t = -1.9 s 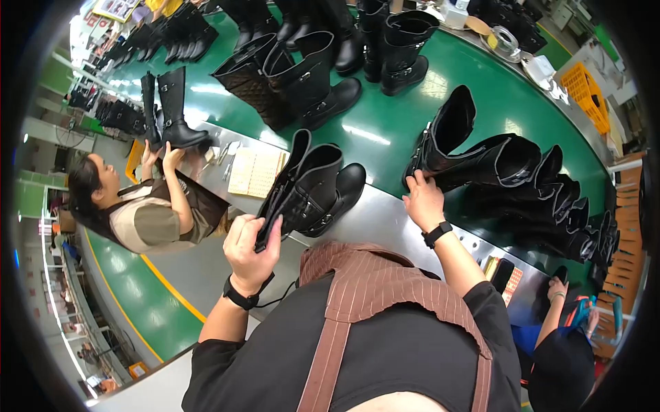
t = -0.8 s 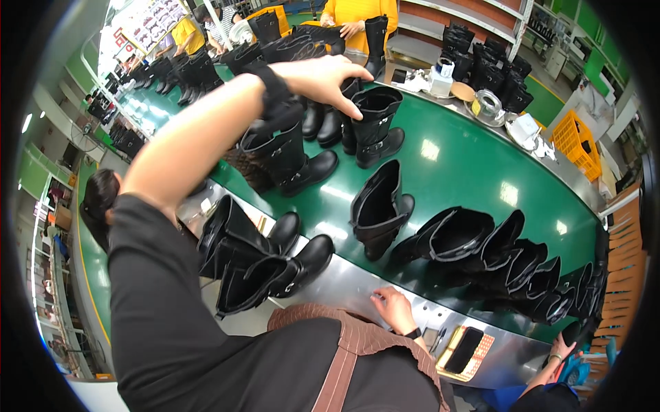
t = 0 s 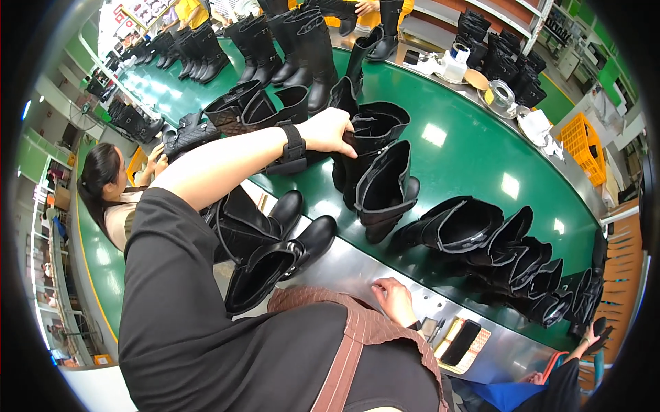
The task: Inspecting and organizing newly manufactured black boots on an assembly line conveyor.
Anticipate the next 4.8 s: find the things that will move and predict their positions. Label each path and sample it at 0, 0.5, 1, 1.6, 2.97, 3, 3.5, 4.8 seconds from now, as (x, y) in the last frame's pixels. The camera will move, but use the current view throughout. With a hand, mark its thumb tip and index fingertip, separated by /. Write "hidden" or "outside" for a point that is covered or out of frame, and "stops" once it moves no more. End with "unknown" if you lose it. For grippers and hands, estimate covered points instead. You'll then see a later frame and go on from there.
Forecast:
black quilted tall boot: (278, 266) (278, 266) (278, 266) (278, 266) (278, 266) (278, 266) (278, 266) (416, 355)
pair of black buckled boots: (363, 134) (337, 158) stops
left hand: (353, 156)/(345, 133) (144, 135)/(178, 101) (210, 301)/(211, 292) (249, 286)/(255, 282) (242, 342)/(242, 346) (242, 342)/(242, 346) (237, 291)/(238, 285) (280, 312)/(259, 265)
right hand: (375, 289)/(377, 284) (370, 298)/(372, 290) (358, 310)/(359, 301) (311, 302)/(320, 291) (361, 389)/(358, 389) (360, 389)/(357, 389) (367, 366)/(364, 364) (400, 387)/(417, 389)

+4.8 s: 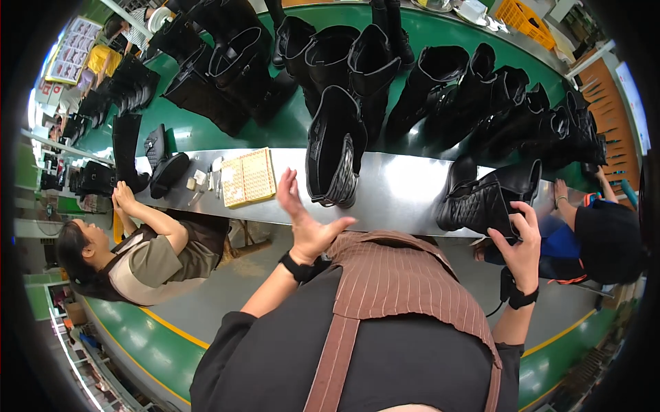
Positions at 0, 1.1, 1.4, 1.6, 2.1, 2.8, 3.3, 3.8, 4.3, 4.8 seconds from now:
black quilted tall boot: (336, 146) (351, 193) (332, 192) (333, 207) (313, 202) (320, 203) (320, 193) (332, 190) (339, 172) (322, 193)
black quilted tall boot: (487, 198) (495, 212) stops
left hand: (351, 209)/(307, 170) (329, 255)/(347, 250) (329, 244)/(284, 190) (336, 247)/(315, 210) (355, 228)/(344, 219) (347, 228)/(347, 217) (354, 228)/(350, 221) (301, 226)/(283, 213) (339, 207)/(342, 178) (349, 240)/(332, 222)
right hand: (495, 231)/(510, 222) (360, 207)/(367, 147) (389, 193)/(386, 187) (360, 208)/(360, 202) (354, 208)/(359, 212) (354, 208)/(355, 212) (362, 210)/(356, 218) (356, 206)/(352, 209) (355, 207)/(353, 207) (358, 210)/(356, 216)

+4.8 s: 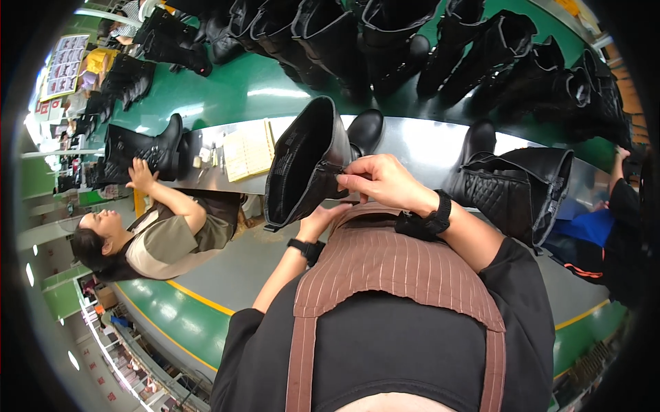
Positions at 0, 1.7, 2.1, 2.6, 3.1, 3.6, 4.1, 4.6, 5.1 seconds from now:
black quilted tall boot: (315, 160) (305, 146) stops
black quilted tall boot: (510, 187) (498, 173) (490, 177) (489, 172) (477, 174) (477, 170) (491, 167) (491, 164) (487, 162)
left hand: (350, 208)/(333, 189) (438, 178)/(440, 151) (438, 187)/(431, 188) (431, 182)/(429, 193) (428, 182)/(421, 189) (456, 186)/(448, 205) (465, 167)/(491, 147) (469, 171)/(494, 152) (468, 187)/(460, 185)
right hand: (342, 180)/(344, 187) (505, 235)/(563, 216) (451, 204)/(454, 190) (446, 196)/(452, 193) (436, 197)/(442, 191) (436, 196)/(443, 188) stops

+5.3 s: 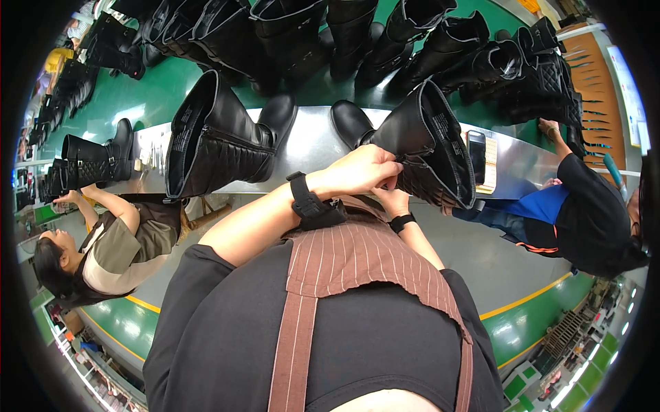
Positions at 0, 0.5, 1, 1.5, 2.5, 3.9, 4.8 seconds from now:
black quilted tall boot: (418, 144) (415, 145) (405, 136) (412, 137) (411, 149) (433, 149) (430, 146)
left hand: (398, 169)/(385, 186) (398, 165)/(386, 187) (404, 160)/(395, 184) (408, 162)/(399, 184) (429, 119)/(428, 112) (418, 112)/(405, 113) (421, 104)/(397, 117)
right hand: (369, 182)/(379, 171) (449, 184)/(456, 172) (425, 163)/(424, 145) (427, 163)/(440, 132) (431, 142)/(436, 138) (447, 183)/(449, 177) (512, 152)/(506, 154)

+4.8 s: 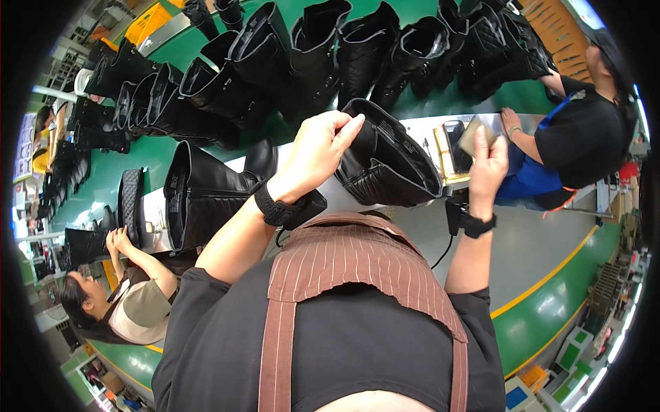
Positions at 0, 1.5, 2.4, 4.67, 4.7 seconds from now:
black quilted tall boot: (384, 157) (375, 157) (369, 150) (383, 146) (383, 146)
left hand: (362, 119)/(345, 138) (352, 116)/(361, 134) (357, 118)/(357, 137) (377, 169)/(375, 185) (378, 169)/(376, 185)
right hand: (479, 132)/(475, 136) (397, 130)/(413, 134) (380, 148)/(395, 151) (437, 152)/(437, 142) (459, 156)/(465, 147)

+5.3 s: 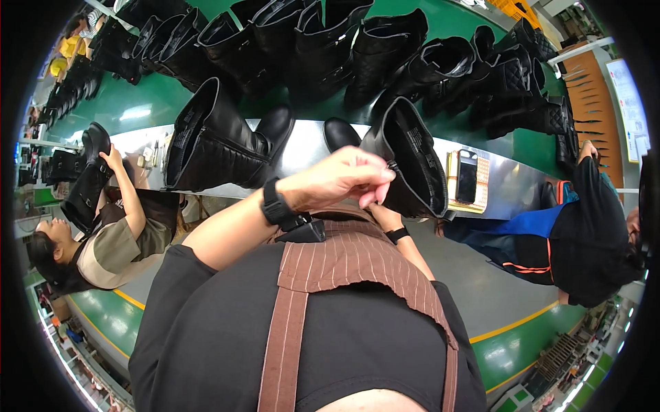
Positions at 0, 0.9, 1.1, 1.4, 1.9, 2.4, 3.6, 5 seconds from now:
black quilted tall boot: (222, 139) (237, 153) (219, 140) (234, 93) (332, 128) outside outside outside
black quilted tall boot: (400, 157) (297, 169) (272, 161) (261, 129) (370, 161) (512, 56) outside outside
left hand: (388, 172)/(379, 194) (278, 213)/(272, 191) (273, 209)/(266, 192) (244, 153)/(237, 143) (338, 170)/(339, 127) (198, 131)/(204, 125) (254, 198)/(237, 191) (258, 185)/(243, 182)
right hand: (359, 195)/(367, 186) (305, 213)/(311, 173) (296, 213)/(296, 166) (337, 162)/(351, 103) (402, 176)/(415, 120) unknown

